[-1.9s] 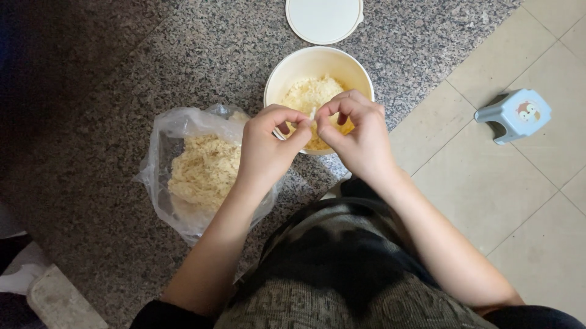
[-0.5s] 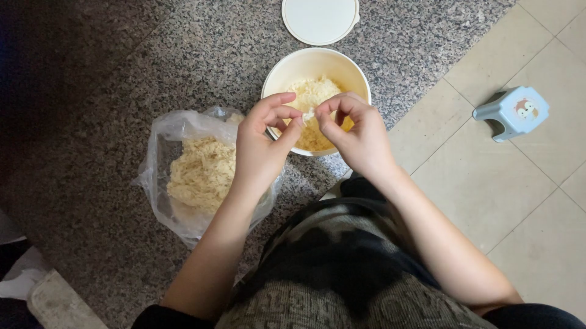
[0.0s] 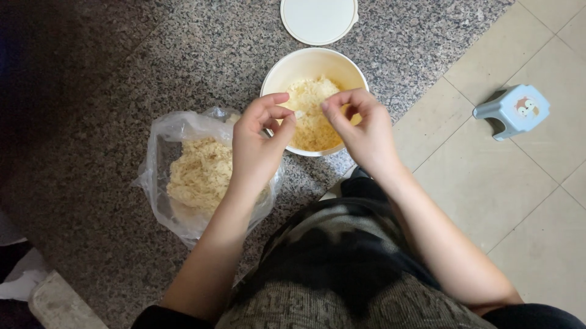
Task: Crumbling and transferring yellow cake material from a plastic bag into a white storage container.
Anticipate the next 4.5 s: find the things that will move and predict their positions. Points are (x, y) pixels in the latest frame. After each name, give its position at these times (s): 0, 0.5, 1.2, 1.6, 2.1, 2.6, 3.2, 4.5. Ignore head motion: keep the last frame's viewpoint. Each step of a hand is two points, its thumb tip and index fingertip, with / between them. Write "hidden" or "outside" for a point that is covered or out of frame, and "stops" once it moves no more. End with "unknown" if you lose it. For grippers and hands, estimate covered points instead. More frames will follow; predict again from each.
small pale yellow food piece: (299, 114) (307, 119) (281, 110) hidden hidden hidden hidden hidden
left hand: (294, 121)/(290, 98) (300, 125)/(297, 101) (278, 114)/(285, 101) (286, 120)/(290, 100) (209, 146)/(172, 118) (208, 175)/(205, 173) (208, 141)/(217, 140) (186, 152)/(187, 147)
right hand: (324, 106)/(327, 108) (318, 122)/(316, 122) (330, 108)/(326, 111) (322, 109)/(323, 101) (308, 105)/(296, 118) (279, 130)/(272, 127) (279, 132)/(273, 128) (279, 139)/(270, 135)

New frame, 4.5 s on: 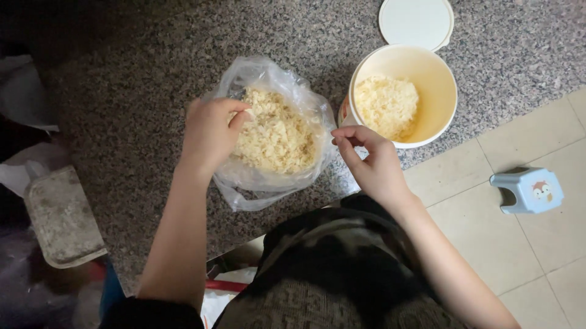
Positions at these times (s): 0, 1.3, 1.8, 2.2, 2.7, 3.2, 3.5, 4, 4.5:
small pale yellow food piece: (249, 112) (349, 122) (360, 124) (356, 119) (362, 123) (364, 122) (368, 124) (359, 123) (364, 122)
left hand: (245, 119)/(247, 115) (344, 124)/(348, 116) (351, 125)/(355, 120) (352, 123)/(352, 115) (354, 129)/(356, 121) (361, 135)/(361, 126) (367, 136)/(368, 129) (358, 124)/(358, 120) (362, 122)/(362, 118)
right hand: (341, 142)/(334, 136) (381, 133)/(395, 113) (371, 128)/(368, 126) (379, 123)/(383, 115) (372, 132)/(368, 131) (365, 133)/(364, 129) (368, 134)/(368, 132) (388, 129)/(385, 128) (367, 132)/(367, 131)

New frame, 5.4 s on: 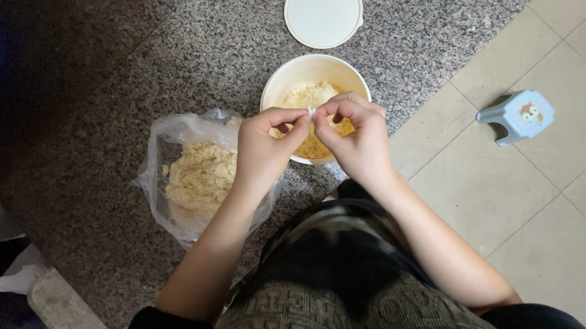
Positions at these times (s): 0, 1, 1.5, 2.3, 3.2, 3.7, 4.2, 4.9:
left hand: (312, 122)/(310, 112) (306, 113)/(303, 104) (313, 123)/(309, 118) (304, 117)/(302, 111) (287, 113)/(278, 112) (212, 165)/(209, 159) (230, 178)/(223, 168) (265, 152)/(259, 151)
right hand: (316, 117)/(316, 119) (329, 112)/(327, 113) (316, 119)/(317, 121) (332, 110)/(331, 111) (334, 97)/(340, 107) (318, 100)/(316, 113) (311, 113)/(308, 110) (312, 111)/(309, 118)

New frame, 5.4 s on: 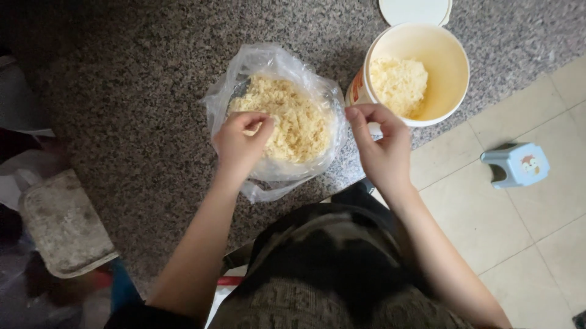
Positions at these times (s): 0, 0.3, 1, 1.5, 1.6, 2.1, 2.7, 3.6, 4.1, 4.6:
small pale yellow food piece: (273, 120) (281, 118) (297, 119) (328, 117) (328, 117) (327, 120) (322, 127) (316, 124) (303, 116) (303, 116)
left hand: (275, 125)/(268, 122) (280, 122)/(277, 120) (298, 118)/(303, 121) (318, 127)/(318, 114) (321, 124)/(319, 115) (326, 129)/(320, 127) (323, 130)/(322, 123) (310, 133)/(302, 114) (300, 125)/(296, 108) (302, 124)/(298, 106)
right hand: (350, 111)/(345, 112) (320, 122)/(317, 118) (320, 125)/(317, 129) (338, 115)/(334, 116) (336, 116)/(332, 118) (335, 122)/(334, 121) (336, 116)/(333, 111) (334, 122)/(333, 125) (349, 110)/(348, 106) (342, 117)/(337, 116)

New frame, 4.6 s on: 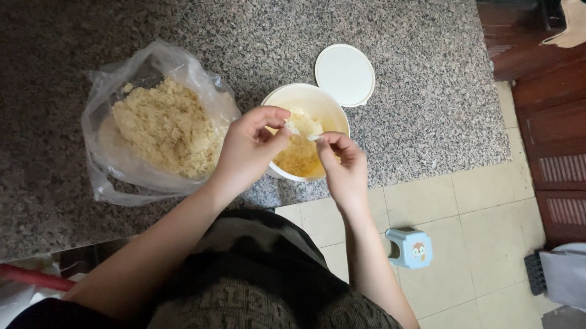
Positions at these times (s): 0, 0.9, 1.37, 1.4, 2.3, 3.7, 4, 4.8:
small pale yellow food piece: (292, 128) (292, 132) (285, 125) (286, 125) (302, 136) (298, 137) (298, 136) hidden
left hand: (288, 135)/(291, 118) (287, 141)/(291, 120) (286, 136)/(288, 120) (286, 135)/(287, 121) (296, 142)/(298, 137) (295, 142)/(296, 126) (295, 145)/(298, 120) (273, 138)/(274, 113)
right hand: (319, 143)/(314, 141) (312, 140)/(316, 128) (308, 139)/(307, 137) (308, 139)/(307, 138) (303, 139)/(302, 136) (306, 141)/(303, 142) (299, 141)/(299, 141) (307, 136)/(315, 129)

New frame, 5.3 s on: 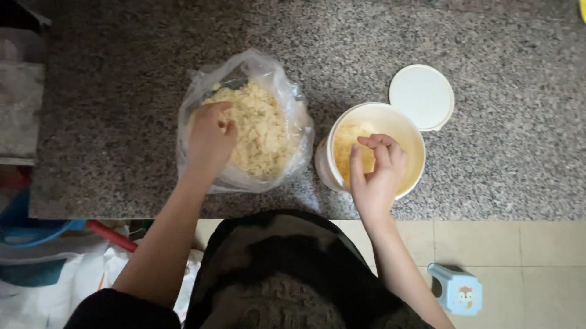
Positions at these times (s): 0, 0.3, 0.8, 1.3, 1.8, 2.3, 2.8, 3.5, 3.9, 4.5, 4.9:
large pale yellow food clump: hidden hidden hidden hidden (254, 114) (242, 118) (270, 115) (331, 131) (339, 137) (340, 140) (340, 145)
left hand: (231, 126)/(229, 108) (216, 128)/(205, 116) (215, 124)/(215, 116) (264, 139)/(266, 122) (253, 119)/(253, 114) (240, 119)/(237, 110) (263, 116)/(270, 106) (336, 134)/(335, 115) (350, 144)/(346, 124) (350, 152)/(347, 129) (357, 154)/(353, 131)
right hand: (355, 146)/(358, 142) (360, 143)/(359, 146) (356, 146)/(358, 149) (356, 147)/(357, 149) (356, 148)/(357, 149) (355, 146)/(356, 148) (354, 144)/(355, 146) (364, 149)/(358, 150) (365, 151)/(361, 143) (378, 152)/(372, 149) (368, 155)/(368, 152)

